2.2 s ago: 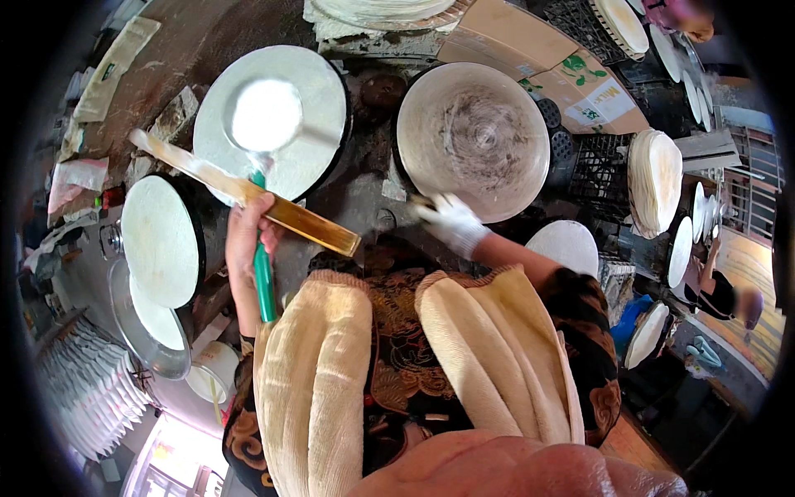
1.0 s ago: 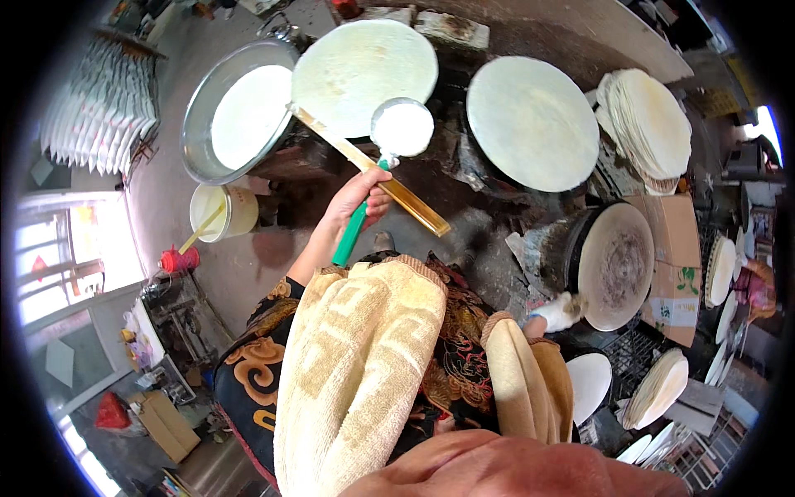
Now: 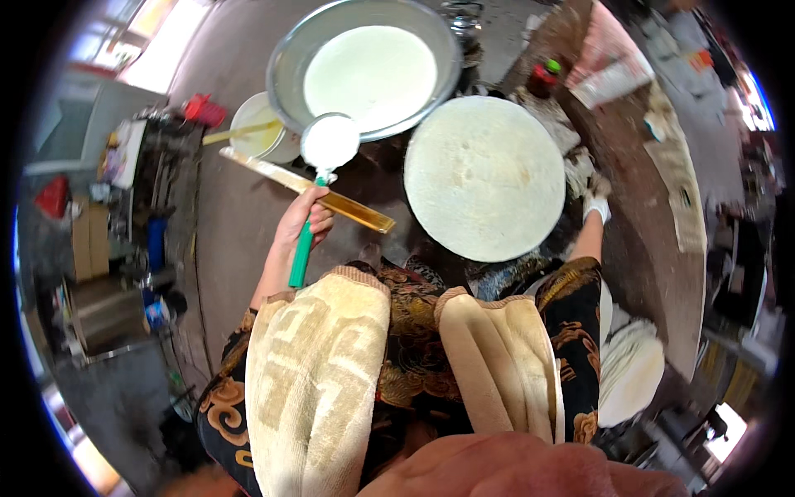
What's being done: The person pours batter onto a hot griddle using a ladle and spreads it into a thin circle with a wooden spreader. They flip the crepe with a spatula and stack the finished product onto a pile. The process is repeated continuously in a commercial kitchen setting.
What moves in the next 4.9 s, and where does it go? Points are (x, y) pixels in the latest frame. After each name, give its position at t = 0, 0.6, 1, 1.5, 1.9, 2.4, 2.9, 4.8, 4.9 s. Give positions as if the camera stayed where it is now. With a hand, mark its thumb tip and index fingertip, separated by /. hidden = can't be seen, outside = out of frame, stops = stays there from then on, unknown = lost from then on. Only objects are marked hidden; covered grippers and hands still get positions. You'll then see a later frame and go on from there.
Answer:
metal ladle with green handle: (323, 176) (356, 121) (318, 103) (332, 97) outside (322, 41) (452, 126) (531, 450) (532, 450)
long flat wooden spreader: (308, 190) (322, 92) (363, 109) (341, 114) outside (384, 78) (491, 245) (495, 467) (489, 470)
left hand: (329, 184)/(314, 204) (363, 123)/(357, 135) (321, 101)/(320, 108) (338, 94)/(337, 97) outside (324, 36)/(303, 42) (447, 128)/(444, 131) (537, 437)/(535, 453) (536, 437)/(535, 453)
right hand: (594, 191)/(601, 193) (364, 140)/(374, 130) (374, 132)/(383, 134) (345, 138)/(348, 139) (346, 55)/(348, 62) (405, 134)/(401, 147) (451, 328)/(476, 324) (470, 453)/(470, 447) (466, 455)/(465, 449)

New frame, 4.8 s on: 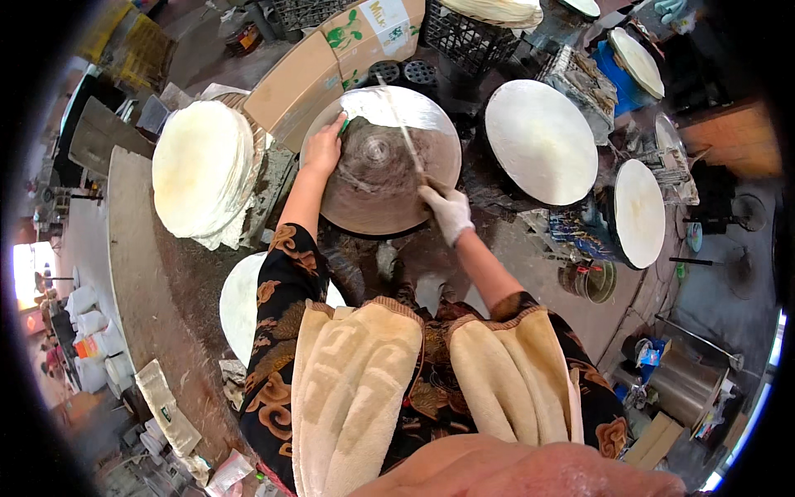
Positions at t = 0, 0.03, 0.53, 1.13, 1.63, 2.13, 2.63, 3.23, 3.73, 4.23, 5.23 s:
metal ladle with green handle: (348, 121) (347, 121) (317, 142) (302, 182) (314, 218) (339, 254) (376, 268) (267, 336) (285, 344) (283, 333) (280, 407)
long flat wooden spreader: (402, 130) (413, 130) (392, 139) (408, 127) (385, 128) (369, 142) (360, 152) (384, 177) (396, 170) (422, 175) (413, 169)
left hand: (336, 139)/(344, 113) (336, 140)/(344, 114) (312, 165)/(310, 139) (309, 208)/(296, 183) (324, 240)/(306, 223) (352, 273)/(334, 259) (381, 288)/(366, 273) (276, 341)/(285, 341) (288, 351)/(301, 351) (283, 345)/(302, 342) (287, 407)/(300, 406)
right hand: (424, 190)/(424, 180) (430, 190)/(430, 181) (431, 181)/(428, 178) (449, 134)/(441, 129) (430, 125)/(423, 126) (408, 126)/(403, 127) (388, 129)/(388, 130) (445, 125)/(440, 129) (439, 110)/(430, 115) (479, 123)/(470, 123) (454, 211)/(455, 201)

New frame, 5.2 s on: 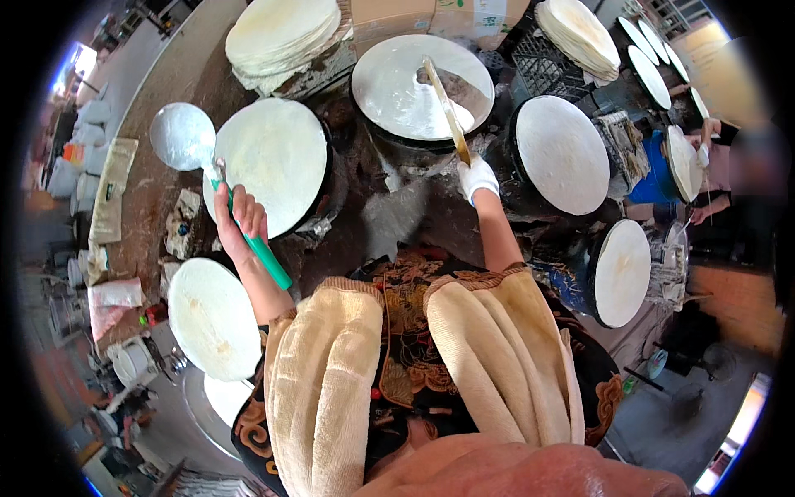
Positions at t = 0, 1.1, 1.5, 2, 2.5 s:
metal ladle with green handle: (216, 178) (301, 126) (313, 123) (330, 125) (367, 150)
long flat wooden spreader: (447, 111) (459, 108) (463, 99) (475, 85) (480, 113)
left hand: (221, 184)/(231, 190) (299, 137)/(311, 138) (316, 135)/(326, 118) (330, 138)/(338, 128) (370, 154)/(367, 162)
right hand: (461, 162)/(466, 159) (478, 137)/(482, 138) (489, 134)/(494, 133) (473, 129)/(480, 117) (474, 139)/(470, 135)

